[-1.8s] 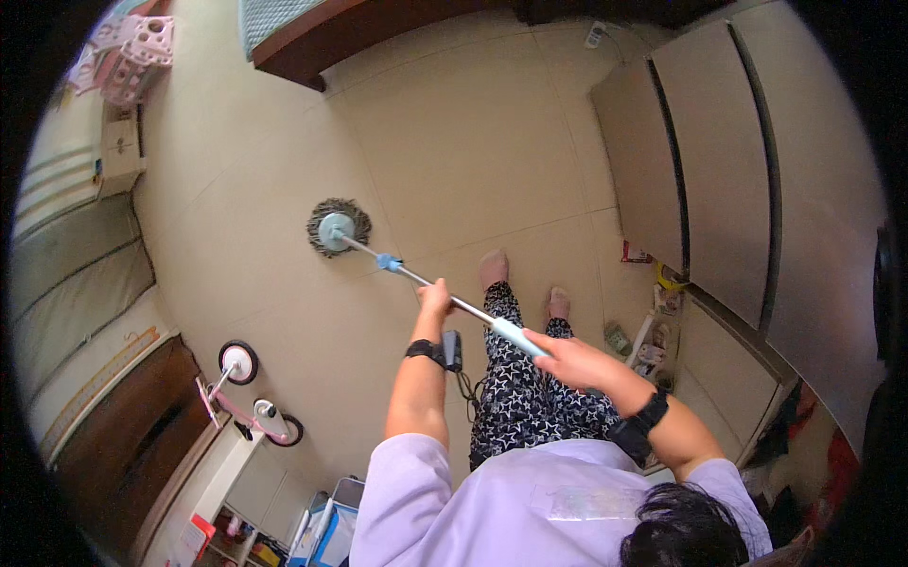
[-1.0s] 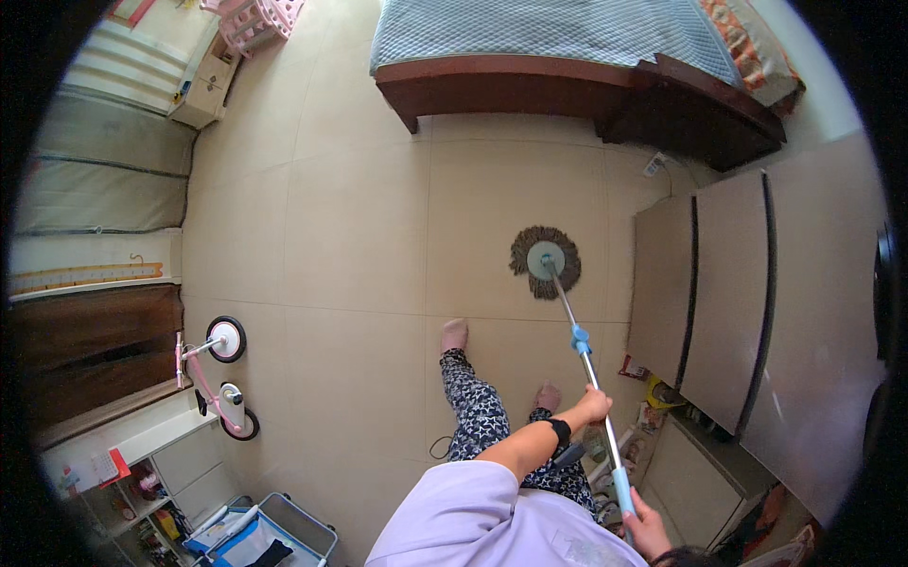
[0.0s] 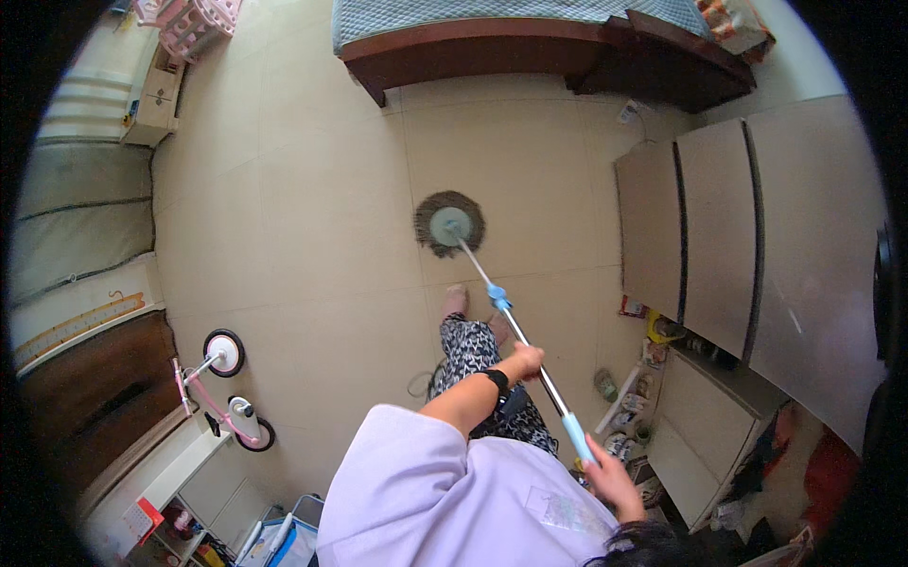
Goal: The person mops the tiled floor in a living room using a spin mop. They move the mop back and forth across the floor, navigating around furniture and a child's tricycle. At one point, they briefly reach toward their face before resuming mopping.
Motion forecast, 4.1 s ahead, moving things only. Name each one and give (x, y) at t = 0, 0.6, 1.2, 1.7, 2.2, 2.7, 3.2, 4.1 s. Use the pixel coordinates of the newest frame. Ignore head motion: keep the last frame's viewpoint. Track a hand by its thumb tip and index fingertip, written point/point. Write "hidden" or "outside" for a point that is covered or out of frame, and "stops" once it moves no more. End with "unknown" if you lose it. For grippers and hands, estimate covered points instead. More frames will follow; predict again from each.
light blue spin mop: (498, 296) (606, 285) (479, 155) (454, 254) (462, 360) (354, 177) (322, 217) (356, 244)
left hand: (532, 372)/(527, 371) (590, 367)/(592, 356) (516, 215)/(502, 218) (489, 337)/(492, 331) (481, 445)/(484, 431) (401, 244)/(390, 237) (360, 288)/(355, 280) (379, 321)/(379, 305)
right hand: (587, 466)/(591, 437) (598, 455)/(607, 435) (559, 301)/(561, 276) (534, 428)/(539, 393) (491, 528)/(505, 500) (378, 326)/(391, 298) (336, 372)/(350, 346) (313, 403)/(332, 389)

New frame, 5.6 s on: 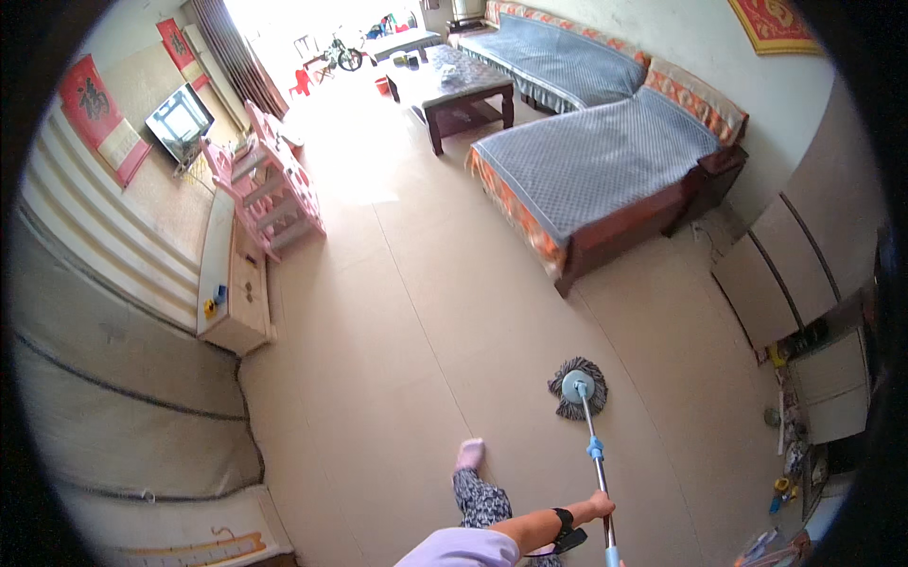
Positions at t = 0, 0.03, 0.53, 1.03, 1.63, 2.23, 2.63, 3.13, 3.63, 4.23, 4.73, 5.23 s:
light blue spin mop: (594, 448) (589, 433) (476, 262) (438, 300) (541, 521) (517, 463) (413, 284) (432, 254) (522, 436) (546, 557) (540, 550) (551, 522)
left hand: (611, 510)/(608, 507) (606, 491)/(604, 487) (369, 469)/(367, 465) (371, 466)/(370, 465) (469, 481)/(468, 476) (534, 526)/(532, 526) (446, 333)/(446, 337) (447, 305)/(444, 309) (528, 505)/(516, 508) unknown
right hand: outside/(613, 558) (606, 562)/(609, 546) (512, 357)/(522, 341) (504, 389)/(510, 367) outside outside (446, 407)/(460, 379) (427, 361)/(446, 351) outside outside outside outside

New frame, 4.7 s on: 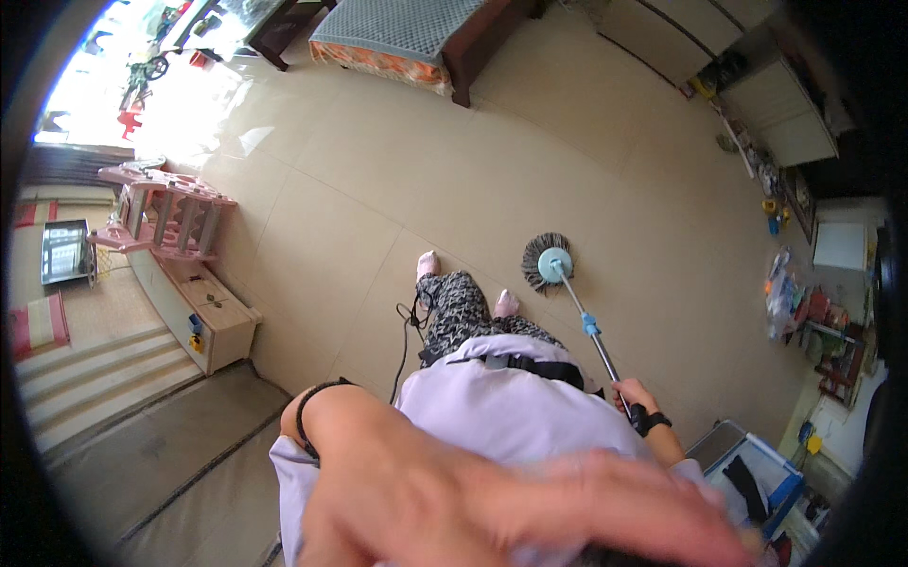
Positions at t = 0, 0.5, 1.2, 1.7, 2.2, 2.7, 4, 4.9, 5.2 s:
light blue spin mop: (590, 326) (582, 293) (334, 274) (278, 344) (388, 226) (318, 252) (267, 357) (279, 415) (325, 472)
left hand: outside/(613, 559) (369, 309)/(372, 311) (363, 251)/(375, 257) (323, 323)/(333, 322) (462, 210)/(466, 221) (378, 224)/(385, 232) (294, 311)/(305, 317) (285, 368)/(301, 369) (341, 421)/(349, 415)
right hand: (614, 386)/(617, 394) (626, 362)/(634, 368) (390, 284)/(378, 263) (306, 308)/(307, 296) (466, 239)/(466, 215) (364, 224)/(369, 213) (229, 290)/(241, 278) (208, 355)/(218, 350) (235, 427)/(247, 420)

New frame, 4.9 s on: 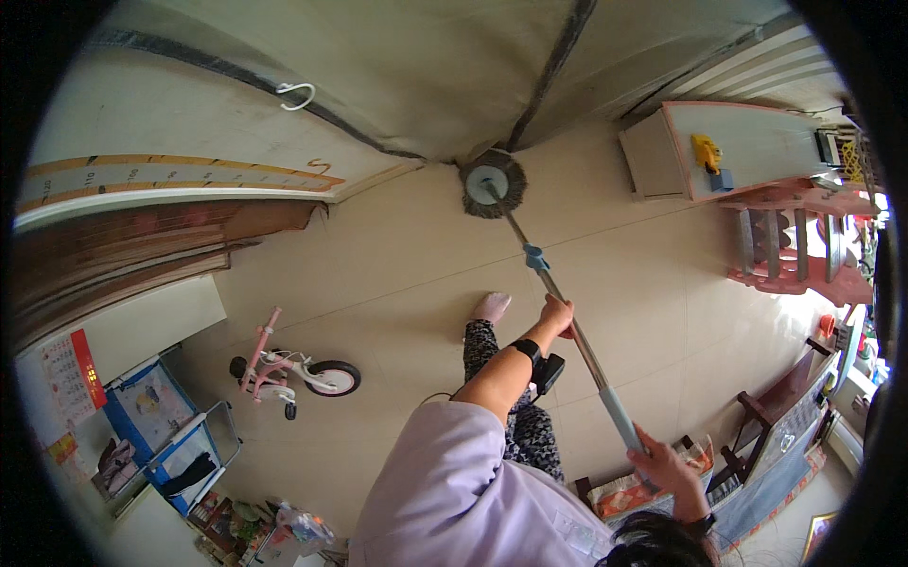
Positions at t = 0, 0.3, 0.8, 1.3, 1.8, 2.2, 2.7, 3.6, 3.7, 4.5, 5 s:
light blue spin mop: (535, 258) (426, 270) (476, 298) (600, 403) (497, 333) (393, 378) (419, 435) (447, 335) (411, 328) (449, 473) (443, 481)
left hand: (569, 301)/(553, 301) (471, 295)/(471, 304) (513, 322)/(502, 324) (593, 454)/(592, 453) (551, 356)/(542, 360) (456, 367)/(463, 370) (459, 409)/(468, 411) (512, 354)/(510, 351) (484, 341)/(481, 337) (494, 450)/(506, 457) (489, 448)/(499, 459)
right hand: (631, 457)/(633, 426) (568, 413)/(563, 380) (602, 466)/(602, 436) (606, 563)/(619, 542) (615, 519)/(620, 483) (515, 482)/(503, 445) (525, 499)/(516, 475) (548, 513)/(549, 485) (522, 496)/(521, 466) (540, 551)/(532, 532) outside/(557, 564)

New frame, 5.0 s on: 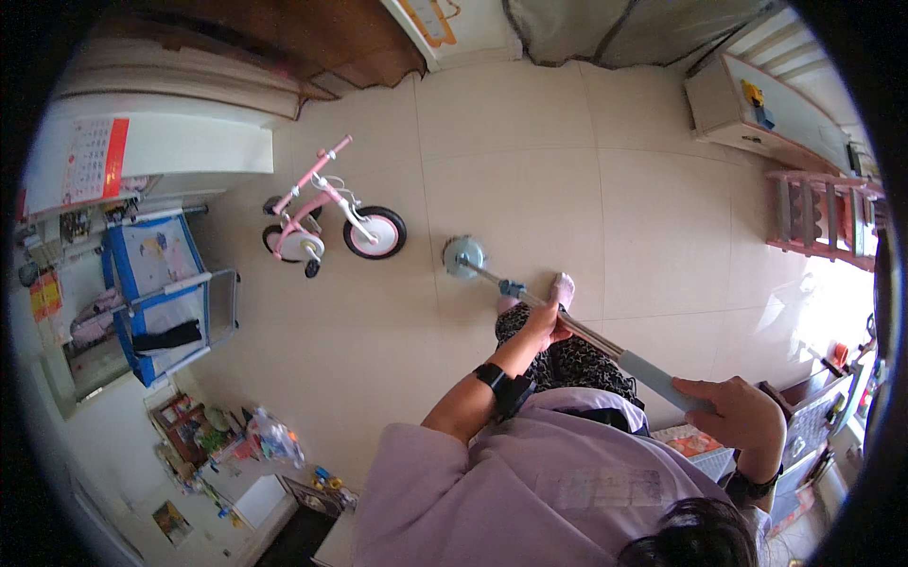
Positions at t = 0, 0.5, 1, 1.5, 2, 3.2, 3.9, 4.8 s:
light blue spin mop: (512, 289) (444, 170) (467, 205) (439, 359) (426, 405) (342, 444) (446, 414) (455, 263)
left hand: (553, 295)/(562, 312) (470, 207)/(474, 219) (468, 253)/(461, 254) (377, 381)/(380, 382) (451, 316)/(442, 308) (486, 266)/(488, 260) (441, 387)/(420, 384) (475, 264)/(466, 264)
right hand: (691, 419)/(679, 381) (492, 321)/(497, 280) (443, 358)/(455, 338) (352, 470)/(360, 454) (353, 441)/(357, 431) (305, 459)/(305, 454) (359, 472)/(376, 455) (434, 425)/(450, 423)

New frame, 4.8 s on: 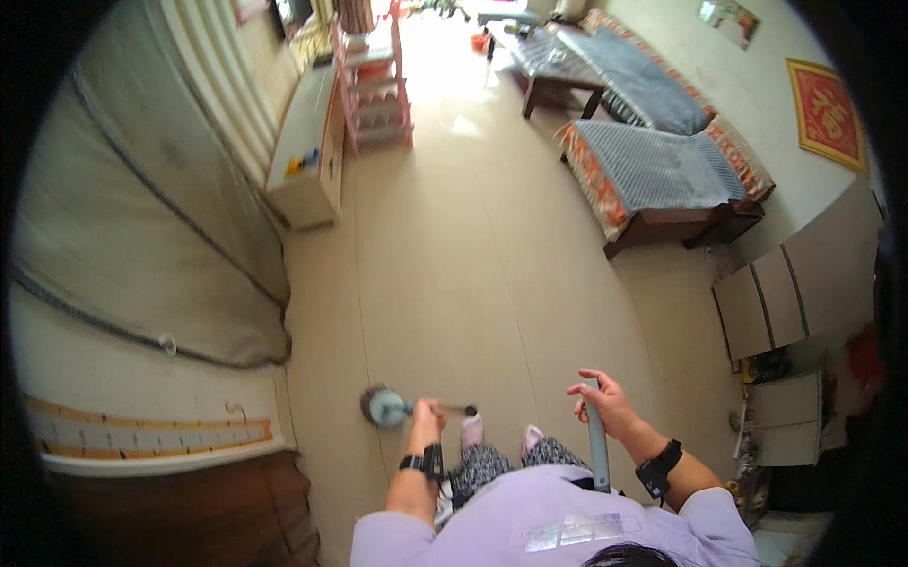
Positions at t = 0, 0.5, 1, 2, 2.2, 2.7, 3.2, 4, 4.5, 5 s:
light blue spin mop: (414, 408) (448, 420) (457, 414) (474, 423) (472, 419) (469, 416) (463, 415) (373, 431) (559, 420) (640, 437)
left hand: (430, 396)/(429, 403) (467, 386)/(460, 394) (489, 386)/(485, 389) (524, 416)/(524, 416) (524, 415)/(525, 415) (514, 415)/(516, 417) (527, 410)/(536, 414) (413, 439)/(417, 444) (606, 477)/(600, 469) (652, 502)/(655, 496)
right hand: (582, 385)/(580, 372) (558, 440)/(552, 418) (563, 435)/(549, 416) (587, 429)/(586, 427) (584, 425)/(583, 423) (604, 415)/(613, 409) (628, 439)/(616, 425) (496, 456)/(486, 444) (685, 495)/(675, 483) (718, 520)/(712, 513)

